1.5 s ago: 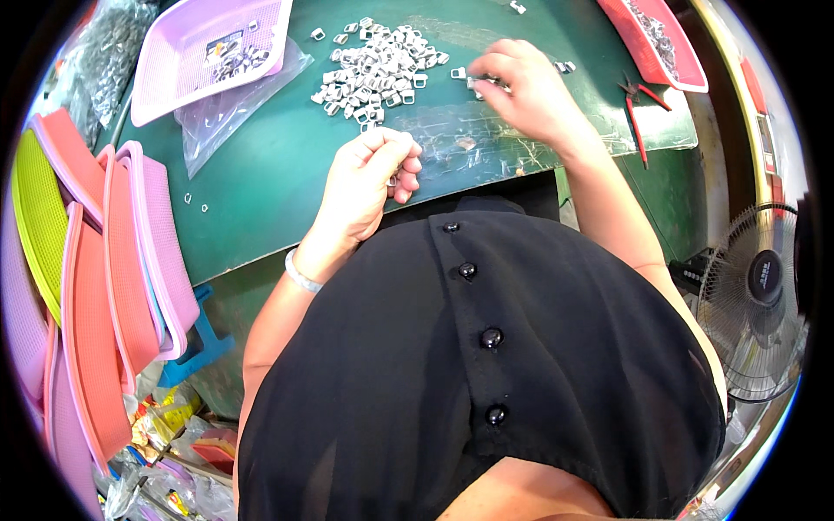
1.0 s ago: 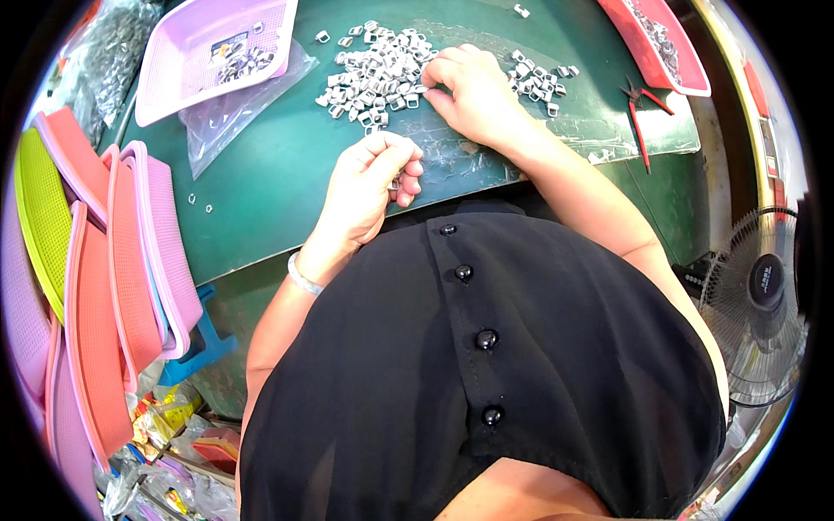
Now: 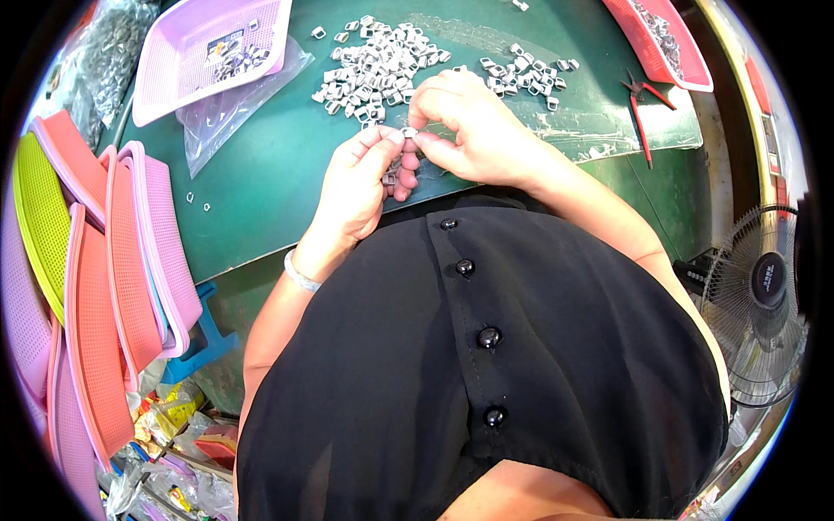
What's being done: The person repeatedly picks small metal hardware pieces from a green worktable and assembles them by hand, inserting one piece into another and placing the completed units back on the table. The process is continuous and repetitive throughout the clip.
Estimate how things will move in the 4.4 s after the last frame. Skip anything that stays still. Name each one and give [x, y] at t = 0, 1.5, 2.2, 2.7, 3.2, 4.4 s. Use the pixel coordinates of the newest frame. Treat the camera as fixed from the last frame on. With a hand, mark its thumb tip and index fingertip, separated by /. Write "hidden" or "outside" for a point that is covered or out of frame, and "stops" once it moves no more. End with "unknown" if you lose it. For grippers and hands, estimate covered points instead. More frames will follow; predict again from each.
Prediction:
handful of small metal buckles: [390, 176] [391, 175] [386, 174] [383, 173] [216, 62] hidden
small silver metal buckle: hidden hidden hidden hidden [401, 81] [401, 119]
left hand: [398, 136]/[406, 146] [400, 135]/[411, 149] [405, 140]/[412, 142] [385, 130]/[399, 139] [210, 35]/[225, 24] [384, 116]/[400, 115]
right hand: [426, 139]/[425, 124] [430, 138]/[427, 129] [427, 141]/[418, 121] [423, 133]/[410, 98] [415, 85]/[404, 74] [419, 119]/[417, 115]

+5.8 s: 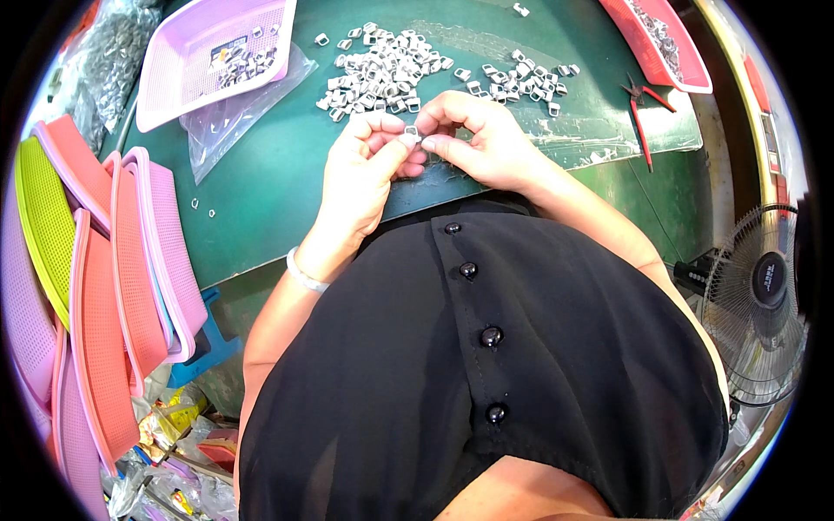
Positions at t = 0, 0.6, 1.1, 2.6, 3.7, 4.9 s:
small silver metal buckle: [412, 133] [389, 151] hidden hidden hidden hidden
small silver metal buckle: [413, 104] [413, 103] [408, 127] [417, 136] [387, 154] hidden
small silver metal buckle: hidden hidden hidden [408, 99] [407, 99] [403, 130]
left hand: [407, 135]/[404, 127] [395, 152]/[405, 128] [395, 135]/[402, 126] [408, 141]/[407, 132] [386, 148]/[394, 129] [395, 136]/[407, 121]
right hand: [430, 140]/[424, 128] [419, 111]/[425, 98] [420, 130]/[423, 119] [428, 141]/[429, 129] [416, 104]/[419, 93] [421, 130]/[417, 127]

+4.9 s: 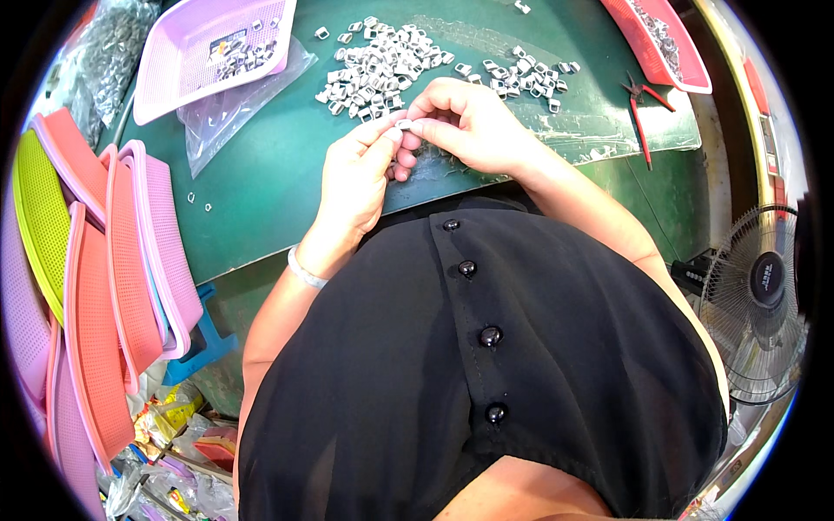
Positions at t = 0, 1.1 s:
right hand: [422, 123]/[418, 121] [412, 64]/[415, 49]

